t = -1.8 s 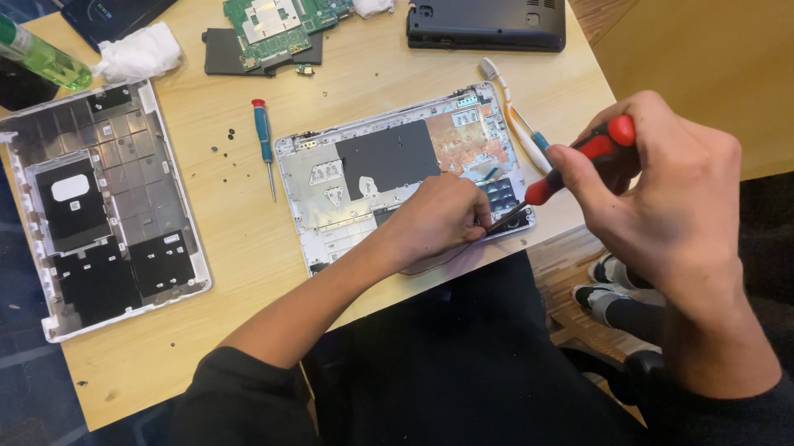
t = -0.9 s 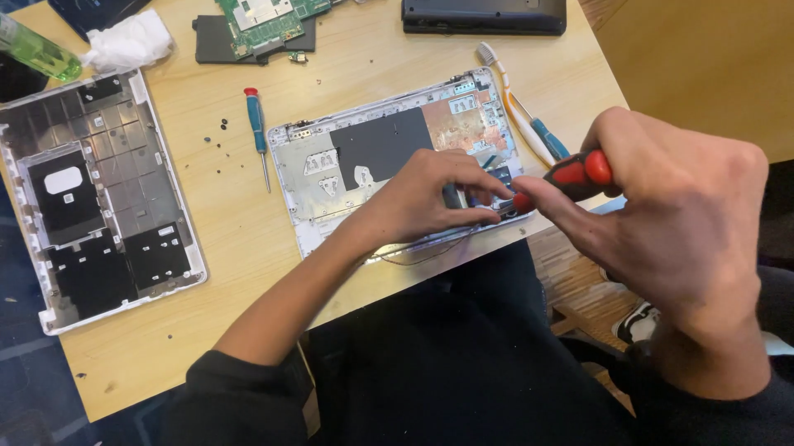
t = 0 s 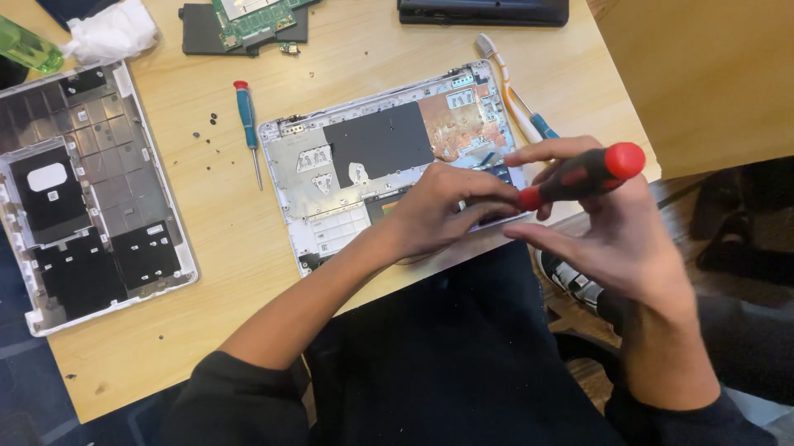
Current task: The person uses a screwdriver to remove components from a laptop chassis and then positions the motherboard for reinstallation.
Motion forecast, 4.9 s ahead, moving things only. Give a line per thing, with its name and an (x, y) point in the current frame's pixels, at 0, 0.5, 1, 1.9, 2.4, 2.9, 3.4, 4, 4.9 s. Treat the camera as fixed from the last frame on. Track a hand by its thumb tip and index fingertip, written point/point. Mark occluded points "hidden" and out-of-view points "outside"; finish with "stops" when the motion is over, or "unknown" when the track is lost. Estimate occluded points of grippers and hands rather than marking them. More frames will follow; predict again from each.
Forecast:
large red and black screwdriver: (561, 186) (569, 201) (550, 212) (663, 184) (708, 212) (714, 209) (732, 252) (733, 258) (716, 255)
left hand: (512, 212)/(525, 205) (513, 218)/(521, 217) (506, 223)/(514, 220) (176, 141)/(177, 128) (211, 120)/(203, 123) (238, 91)/(232, 100) (529, 156)/(519, 163) (532, 197)/(512, 188) (528, 217)/(523, 197)
right hand: (508, 233)/(521, 165) (498, 233)/(512, 193) (495, 225)/(522, 213) (679, 171)/(679, 179) (695, 189)/(707, 202) (690, 187)/(695, 200) (721, 229)/(726, 245) (714, 234)/(715, 248) (697, 230)/(697, 244)

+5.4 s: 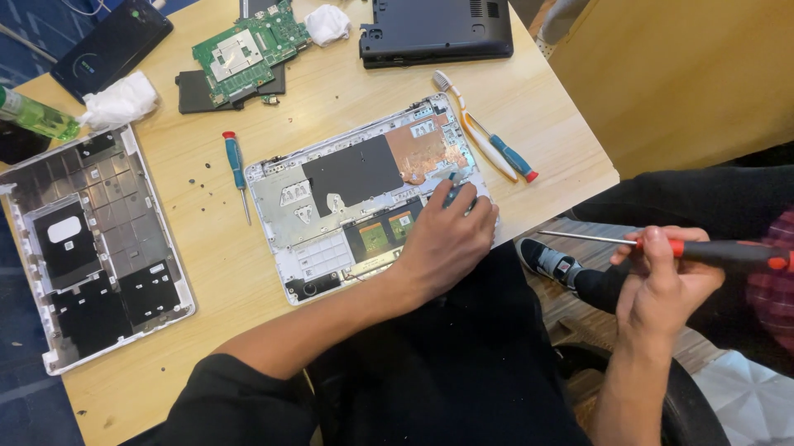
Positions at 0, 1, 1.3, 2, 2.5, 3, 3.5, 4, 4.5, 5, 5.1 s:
large red and black screwdriver: (677, 248) (630, 210) (620, 208) (610, 215) (612, 217) (606, 217) (564, 166) (567, 164) (596, 151) (615, 168) (622, 179)
left hand: (486, 218)/(481, 212) (482, 193)/(491, 205) (483, 190)/(493, 203) (490, 199)/(498, 204) (492, 198)/(498, 203) (494, 197)/(499, 202) (510, 212)/(515, 200) (510, 204)/(524, 203) (500, 207)/(506, 205) (491, 198)/(478, 210) (485, 190)/(473, 212)
right hand: (650, 227)/(656, 239) (584, 191)/(603, 199) (572, 190)/(588, 199) (558, 199)/(580, 200) (564, 197)/(585, 201) (556, 200)/(579, 202) (508, 178)/(538, 178) (522, 193)/(518, 181) (542, 173)/(545, 169) (574, 177)/(574, 172) (580, 187)/(584, 179)

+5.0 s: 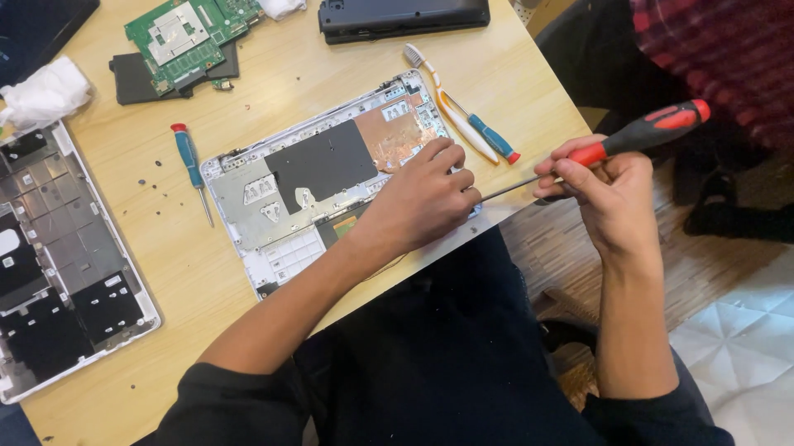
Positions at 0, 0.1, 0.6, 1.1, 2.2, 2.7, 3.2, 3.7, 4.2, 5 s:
large red and black screwdriver: (598, 151) (606, 163) (638, 208) (623, 183) (558, 149) (523, 177) (512, 192) (541, 194) (550, 185) (544, 166)
left hand: (469, 187)/(456, 201) (463, 179)/(451, 203) (459, 197)/(458, 205) (461, 193)/(461, 204) (490, 181)/(489, 186) (488, 202)/(489, 205) (488, 213)/(492, 209) (497, 211)/(495, 200) (495, 207)/(492, 195) (488, 205)/(495, 197)
right hand: (555, 163)/(555, 156) (562, 174)/(566, 164) (596, 212)/(595, 205) (563, 182)/(571, 177) (499, 176)/(515, 172) (489, 193)/(493, 180) (496, 204)/(487, 209) (486, 213)/(493, 204) (496, 206)/(496, 195) (499, 192)/(502, 187)

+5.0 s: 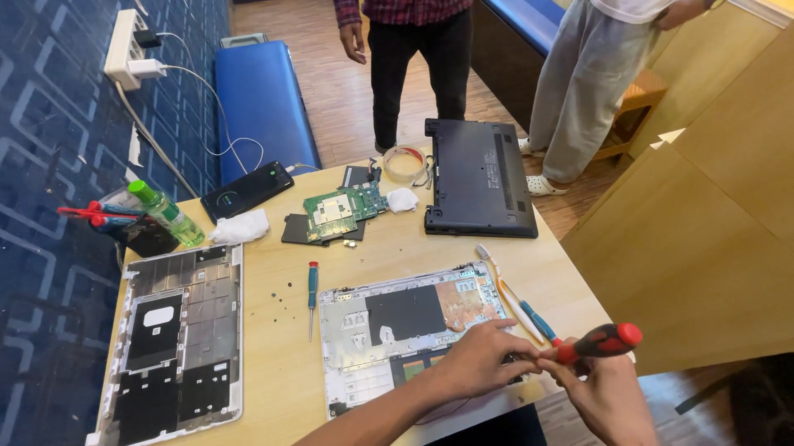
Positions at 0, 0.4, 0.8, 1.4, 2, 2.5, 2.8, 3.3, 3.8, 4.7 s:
large red and black screwdriver: (581, 349) (561, 364) (564, 360) (558, 341) (559, 350) (582, 349) (621, 318) (568, 278) (570, 281) (561, 282)
left hand: (536, 369)/(540, 364) (538, 373)/(534, 370) (539, 370)/(546, 374) (538, 370)/(541, 371) (536, 374)/(539, 375) (538, 369)/(541, 363) (381, 335)/(385, 307) (287, 288)/(286, 289) (282, 279)/(281, 284) (332, 399)/(327, 395)
right hand: (543, 363)/(546, 360) (528, 371)/(544, 370) (540, 373)/(544, 364) (542, 373)/(543, 362) (542, 368)/(545, 363) (548, 357)/(558, 360) (629, 310)/(623, 313) (571, 306)/(561, 302) (573, 305)/(565, 304) (567, 309)/(561, 302)

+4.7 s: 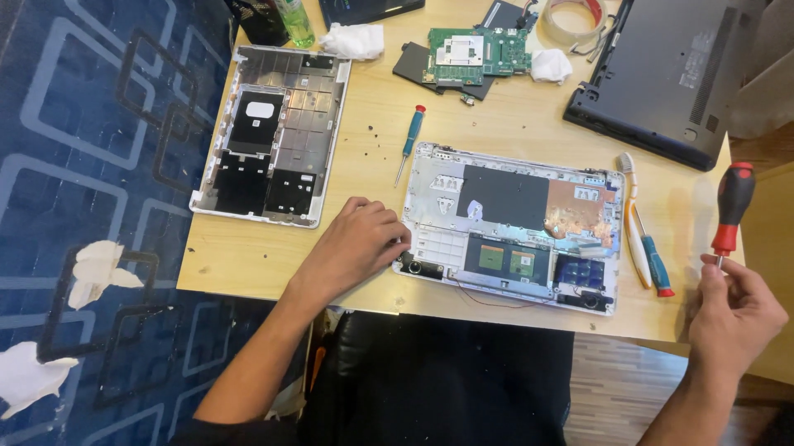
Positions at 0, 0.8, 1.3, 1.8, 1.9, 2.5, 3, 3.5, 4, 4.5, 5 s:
large red and black screwdriver: (726, 233) (725, 234) (725, 238) (722, 236) (722, 235) (793, 259) (577, 254) (521, 281) (542, 283) (551, 280) (589, 288)
left hand: (409, 250)/(405, 245) (433, 266)/(427, 265) (441, 261)/(437, 269) (429, 259)/(428, 268) (424, 259)/(425, 269) (424, 270)/(426, 273) (438, 276)/(440, 266) (442, 276)/(435, 271) (446, 267)/(440, 274) (445, 269)/(439, 283) (446, 259)/(457, 248)
right hand: (713, 265)/(708, 255) (713, 265)/(708, 257) (713, 268)/(710, 260) (709, 266)/(711, 258) (708, 266)/(712, 258) (766, 286)/(778, 287) (521, 255)/(508, 265) (482, 276)/(473, 287) (498, 279)/(487, 281) (504, 277)/(498, 275) (532, 281)/(520, 278)

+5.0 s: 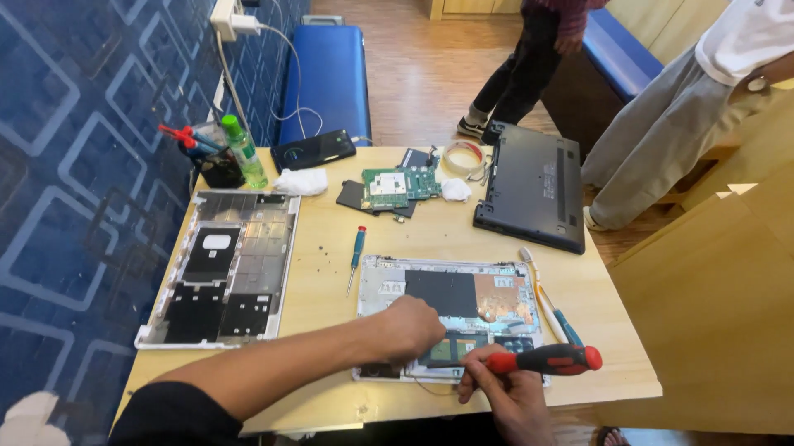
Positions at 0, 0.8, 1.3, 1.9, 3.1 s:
large red and black screwdriver: (516, 362) (465, 324) (457, 329) (441, 325) (424, 318)
right hand: (471, 364)/(461, 363) (425, 339)/(421, 347) (418, 346)/(414, 355) (407, 352)/(408, 351) (400, 354)/(400, 347)

